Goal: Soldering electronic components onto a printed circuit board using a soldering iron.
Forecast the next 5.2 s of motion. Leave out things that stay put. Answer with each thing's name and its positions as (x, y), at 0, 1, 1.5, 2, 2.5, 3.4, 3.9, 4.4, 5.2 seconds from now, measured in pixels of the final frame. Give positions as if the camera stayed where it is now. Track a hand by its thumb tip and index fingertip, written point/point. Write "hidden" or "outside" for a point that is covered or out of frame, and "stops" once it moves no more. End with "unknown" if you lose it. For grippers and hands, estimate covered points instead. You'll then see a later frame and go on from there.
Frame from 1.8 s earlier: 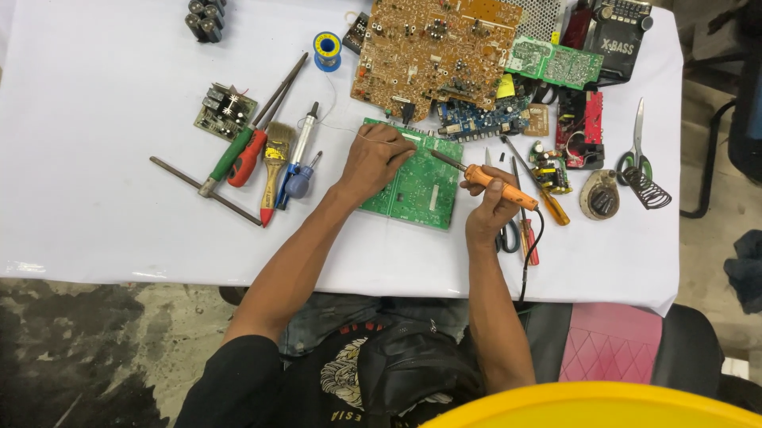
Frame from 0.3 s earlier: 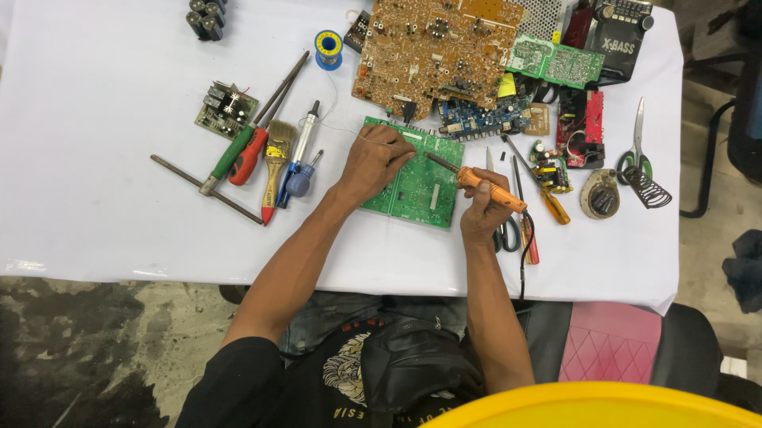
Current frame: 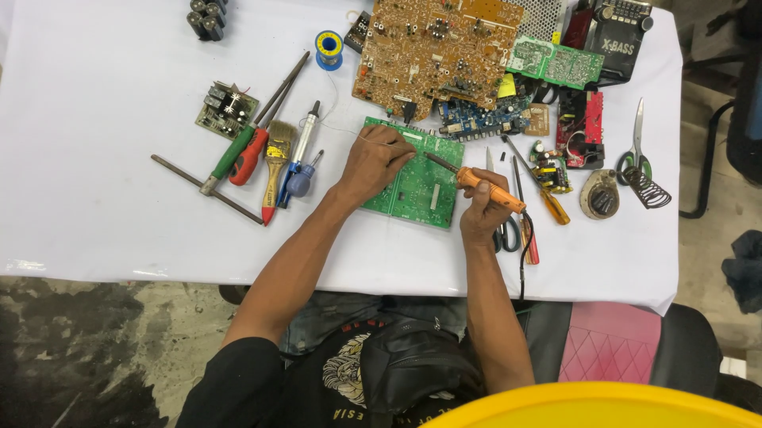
right hand: (485, 181)/(471, 171) (484, 181)/(470, 170) (479, 183)/(468, 171) (479, 182)/(468, 171) (478, 182)/(468, 171) (476, 181)/(467, 172) (471, 177)/(465, 169) stops

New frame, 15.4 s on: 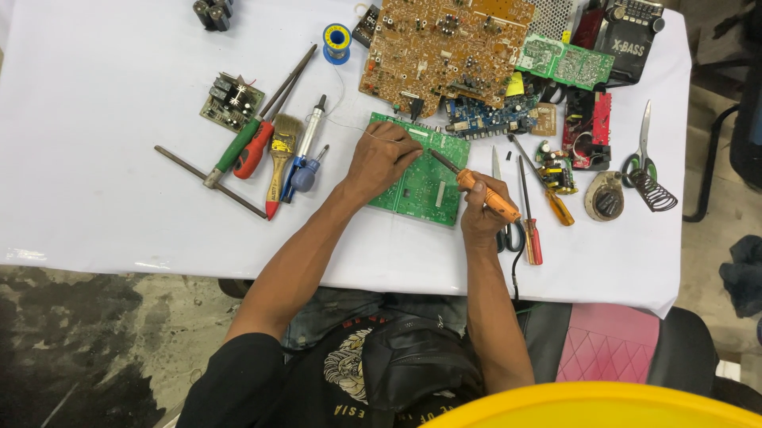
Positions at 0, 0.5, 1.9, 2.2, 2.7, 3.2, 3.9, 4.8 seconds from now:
orange-handled soldering iron: (470, 182) (470, 182) (440, 137) (437, 135) stops
left hand: (419, 152)/(422, 148) (419, 152)/(421, 149) (415, 145)/(418, 142) (412, 138)/(415, 134) stops
right hand: (477, 181)/(470, 174) (477, 182)/(471, 175) (421, 146)/(423, 144) stops

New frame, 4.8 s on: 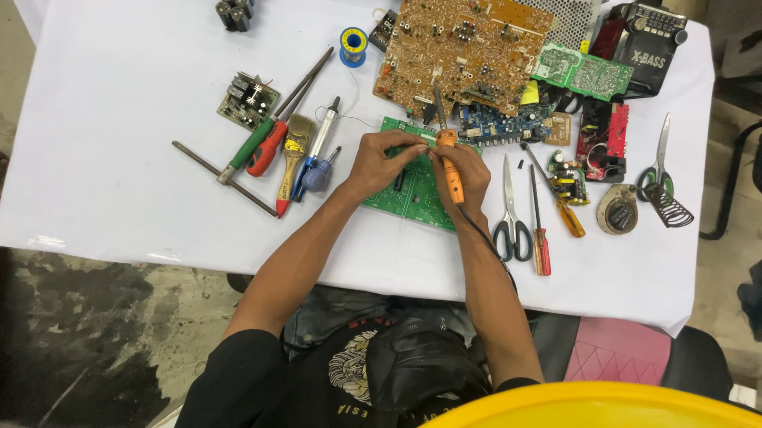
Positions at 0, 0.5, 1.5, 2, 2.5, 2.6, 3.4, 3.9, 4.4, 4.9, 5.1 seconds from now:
orange-handled soldering iron: (446, 143) (468, 174) (475, 188) (474, 195) (467, 200) (467, 200) (465, 200) stops
thin silver solder wire: (371, 126) (357, 123) (357, 133) (357, 133) (357, 139) stops
left hand: (425, 147)/(424, 144) (408, 137)/(412, 136) (409, 153)/(411, 152) (410, 159)/(412, 156) stops
right hand: (431, 152)/(432, 151) (478, 191)/(469, 162) (498, 201)/(481, 182) (476, 202)/(480, 191) (469, 206)/(473, 195) (468, 206)/(471, 195) (467, 205)/(471, 194) (462, 207)/(467, 196) stops

